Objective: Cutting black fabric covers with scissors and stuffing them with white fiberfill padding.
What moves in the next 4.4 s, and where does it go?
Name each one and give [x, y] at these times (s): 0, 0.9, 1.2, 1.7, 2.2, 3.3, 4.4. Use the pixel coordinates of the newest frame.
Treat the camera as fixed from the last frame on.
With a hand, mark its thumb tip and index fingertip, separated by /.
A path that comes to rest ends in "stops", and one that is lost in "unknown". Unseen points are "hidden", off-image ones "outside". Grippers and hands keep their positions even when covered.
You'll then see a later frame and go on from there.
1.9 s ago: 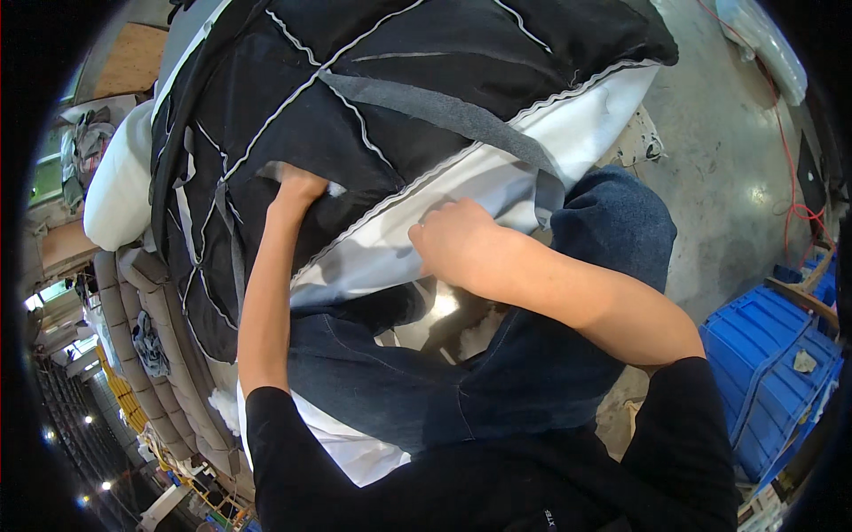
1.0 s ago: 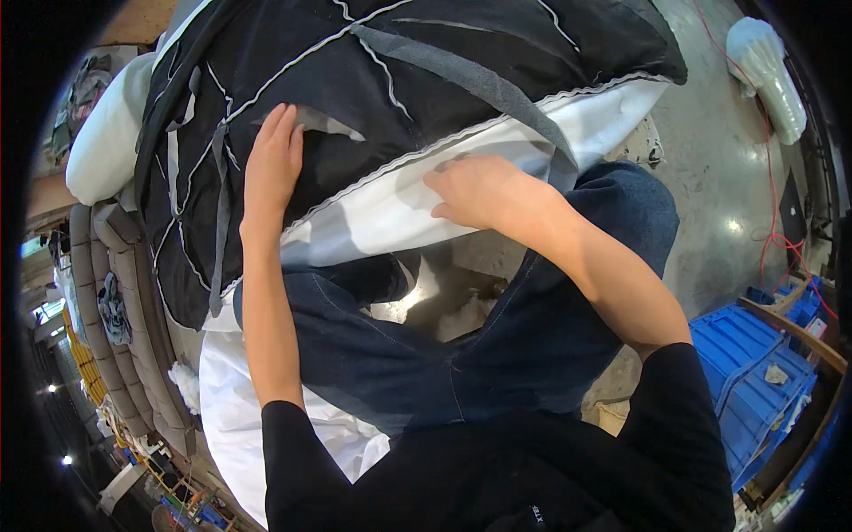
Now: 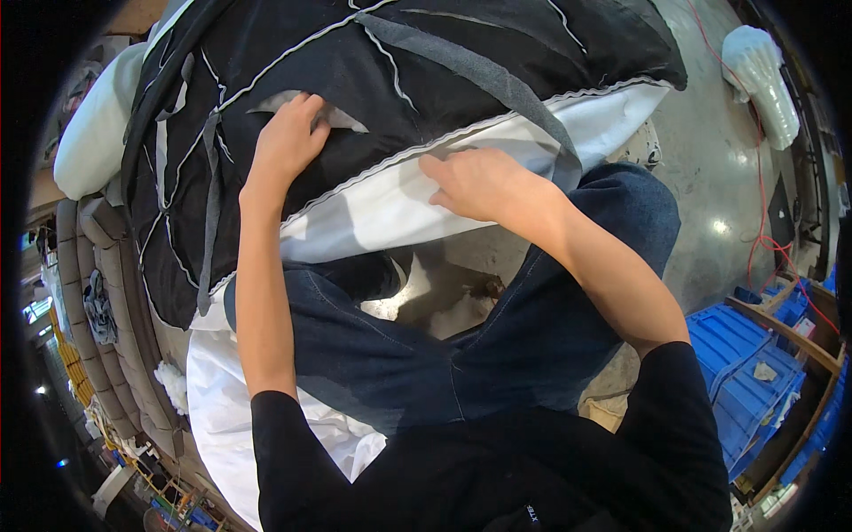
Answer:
left hand: [324, 125]/[318, 106] [278, 111]/[276, 99] [322, 108]/[312, 109] [286, 119]/[281, 106] [289, 110]/[293, 99] [336, 108]/[333, 79] [359, 131]/[360, 123]
right hand: [436, 199]/[438, 171] [443, 209]/[440, 185] [445, 206]/[443, 183] [446, 209]/[443, 187] [447, 210]/[444, 187] [440, 213]/[441, 186] [436, 194]/[437, 175]

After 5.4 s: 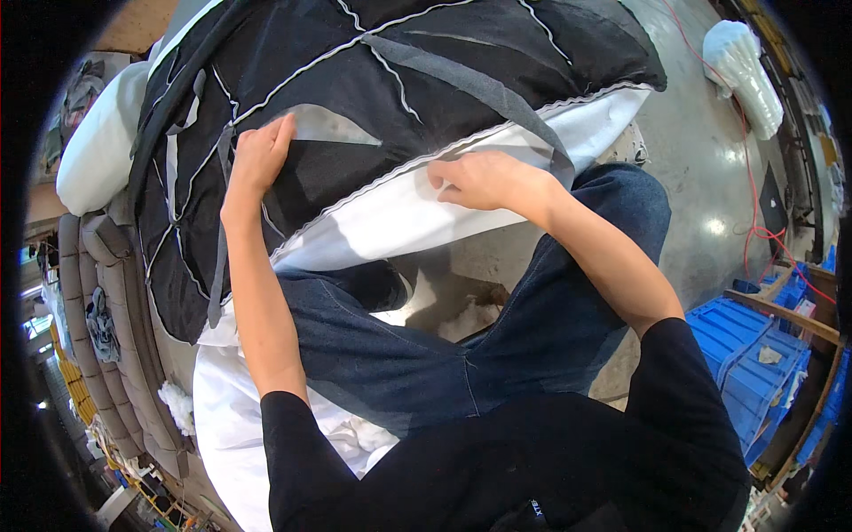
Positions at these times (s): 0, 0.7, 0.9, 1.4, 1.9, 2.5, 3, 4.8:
left hand: [296, 122]/[292, 130] [311, 111]/[296, 130] [324, 112]/[310, 133] [258, 134]/[236, 125] [264, 163]/[262, 186] [263, 154]/[261, 169] [259, 159]/[264, 163] [265, 149]/[269, 151]
right hand: [446, 199]/[446, 184] [449, 198]/[447, 183] [447, 201]/[444, 185] [452, 186]/[451, 176] [334, 80]/[331, 55] [345, 98]/[327, 77] [294, 135]/[293, 97] [316, 122]/[322, 118]

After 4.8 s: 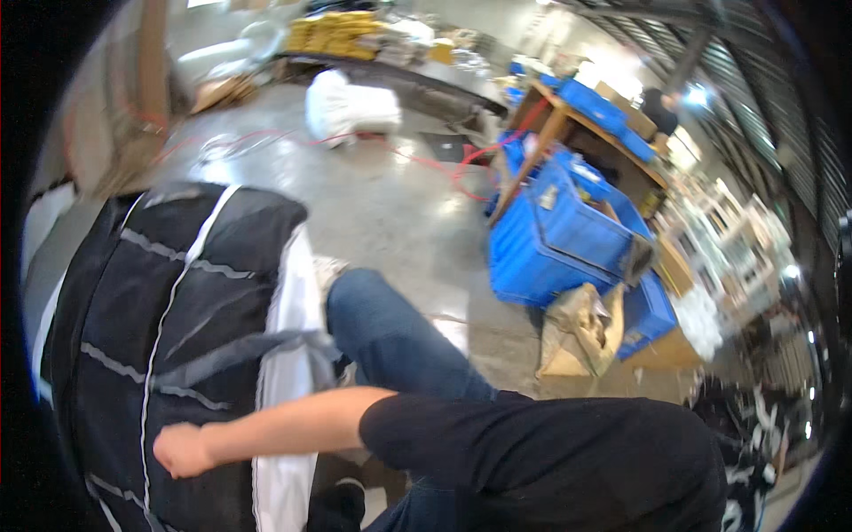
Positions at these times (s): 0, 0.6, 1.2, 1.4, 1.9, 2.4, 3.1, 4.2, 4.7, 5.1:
left hand: [176, 523]/[180, 523] [157, 513]/[170, 521] [174, 531]/outside outside outside [168, 528]/[171, 530] [172, 481]/[152, 474] [245, 453]/[210, 451] [459, 522]/[442, 520] outside
right hand: [182, 473]/[182, 467] [186, 470]/[158, 441] [164, 502]/[146, 481] [169, 531]/[153, 513] outside/[156, 515] outside [272, 450]/[238, 434] [285, 473]/[248, 452] [281, 466]/[245, 447] [351, 386]/[339, 384]

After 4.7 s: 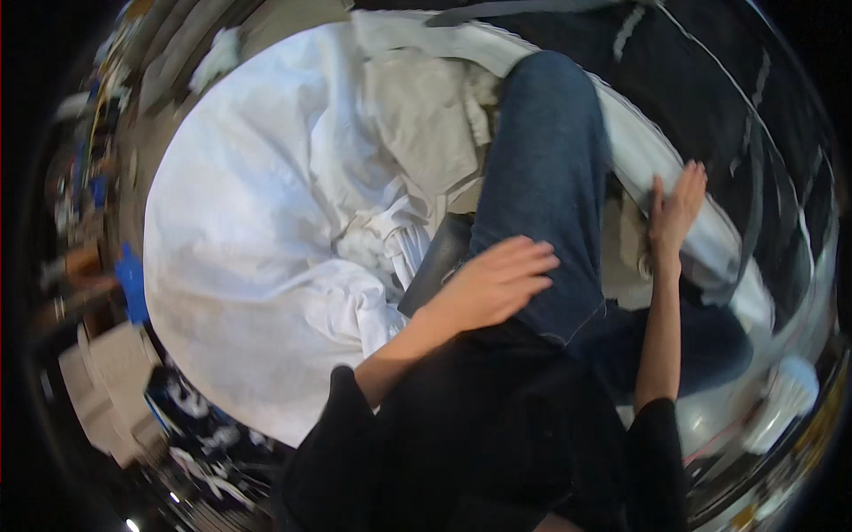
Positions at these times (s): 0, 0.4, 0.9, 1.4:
left hand: [524, 296]/[546, 285] [420, 231]/[423, 227] [398, 141]/[397, 130] [634, 132]/[617, 129]
right hand: [657, 177]/[691, 162] [707, 307]/[708, 295] [525, 365]/[526, 369] [534, 347]/[523, 362]

